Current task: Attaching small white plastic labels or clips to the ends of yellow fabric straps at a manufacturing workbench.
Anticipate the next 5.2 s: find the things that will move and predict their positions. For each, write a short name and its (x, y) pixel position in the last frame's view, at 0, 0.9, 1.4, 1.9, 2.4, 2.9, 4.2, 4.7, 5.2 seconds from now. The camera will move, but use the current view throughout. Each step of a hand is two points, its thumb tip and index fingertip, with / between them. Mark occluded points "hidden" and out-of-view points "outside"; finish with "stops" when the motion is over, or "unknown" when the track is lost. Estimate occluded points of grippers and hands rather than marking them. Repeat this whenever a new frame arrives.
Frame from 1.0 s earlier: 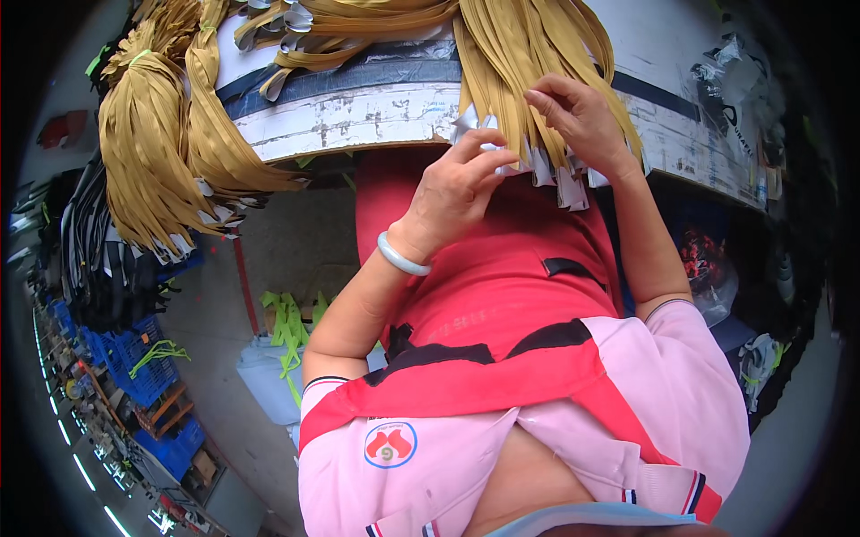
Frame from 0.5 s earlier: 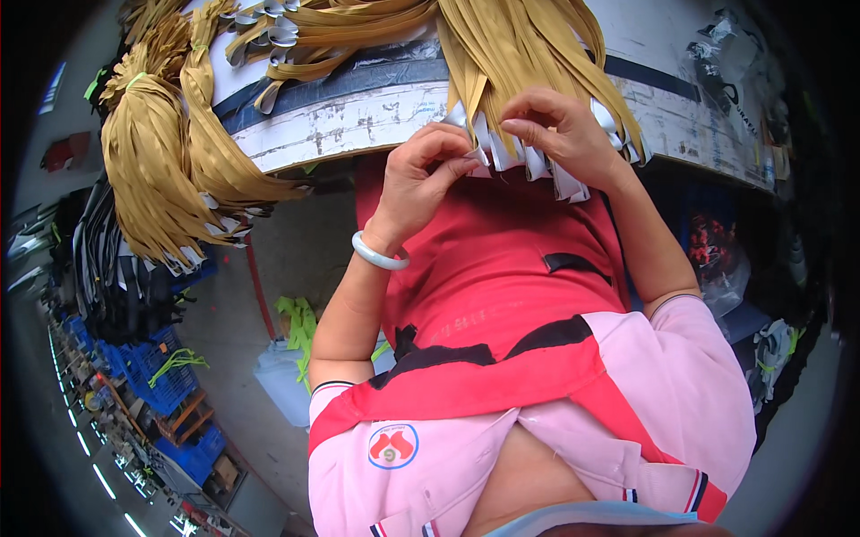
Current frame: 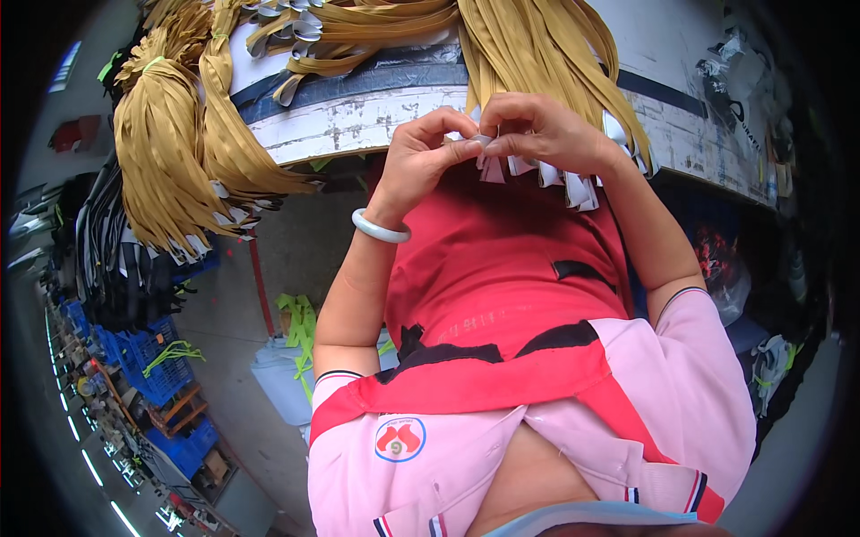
yellow fabric strap with white tip: (477, 64) (474, 58) (473, 60) (385, 43) hidden hidden hidden hidden hidden
yellow fabric strap with white tip: hidden hidden hidden hidden (494, 62) (492, 60) (471, 4) (467, 3) (451, 9)
left hand: (478, 152)/(476, 141) (469, 139)/(473, 110) (468, 142)/(460, 141) (359, 127)/(362, 118) (500, 150)/(507, 133) (509, 153)/(517, 124) (475, 129)/(474, 123) (472, 127)/(470, 121) (450, 112)/(447, 115)
right hand: (490, 152)/(489, 142) (483, 118)/(482, 112) (490, 119)/(498, 127) (533, 109)/(537, 105) (525, 149)/(525, 137) (522, 143)/(525, 133) (492, 126)/(490, 121) (486, 117)/(483, 113) (468, 107)/(476, 101)

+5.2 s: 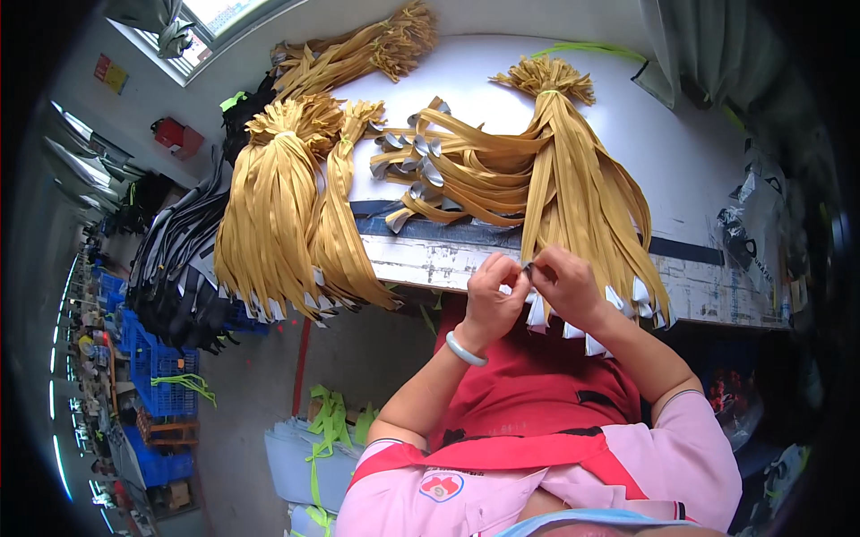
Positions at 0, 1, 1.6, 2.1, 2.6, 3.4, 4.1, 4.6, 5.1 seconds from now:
yellow fabric strap with white tip: (537, 192) (514, 214) hidden hidden hidden hidden hidden hidden hidden
yellow fabric strap with white tip: hidden hidden (555, 219) (550, 210) (543, 194) (543, 192) (542, 197) (540, 202) (485, 180)
left hand: (523, 274)/(521, 275) (429, 249)/(431, 248) (561, 296)/(559, 288) (531, 285)/(534, 281) (536, 281)/(537, 272) (531, 269)/(529, 259) (517, 268)/(524, 262) (516, 274)/(516, 274) (508, 281)/(512, 269)
right hand: (536, 271)/(543, 268) (568, 262)/(570, 269) (575, 268)/(581, 267) (545, 289)/(547, 279) (542, 277)/(543, 273) (540, 267)/(548, 266) (537, 259)/(536, 255) (588, 228)/(589, 238) (590, 254)/(594, 260)

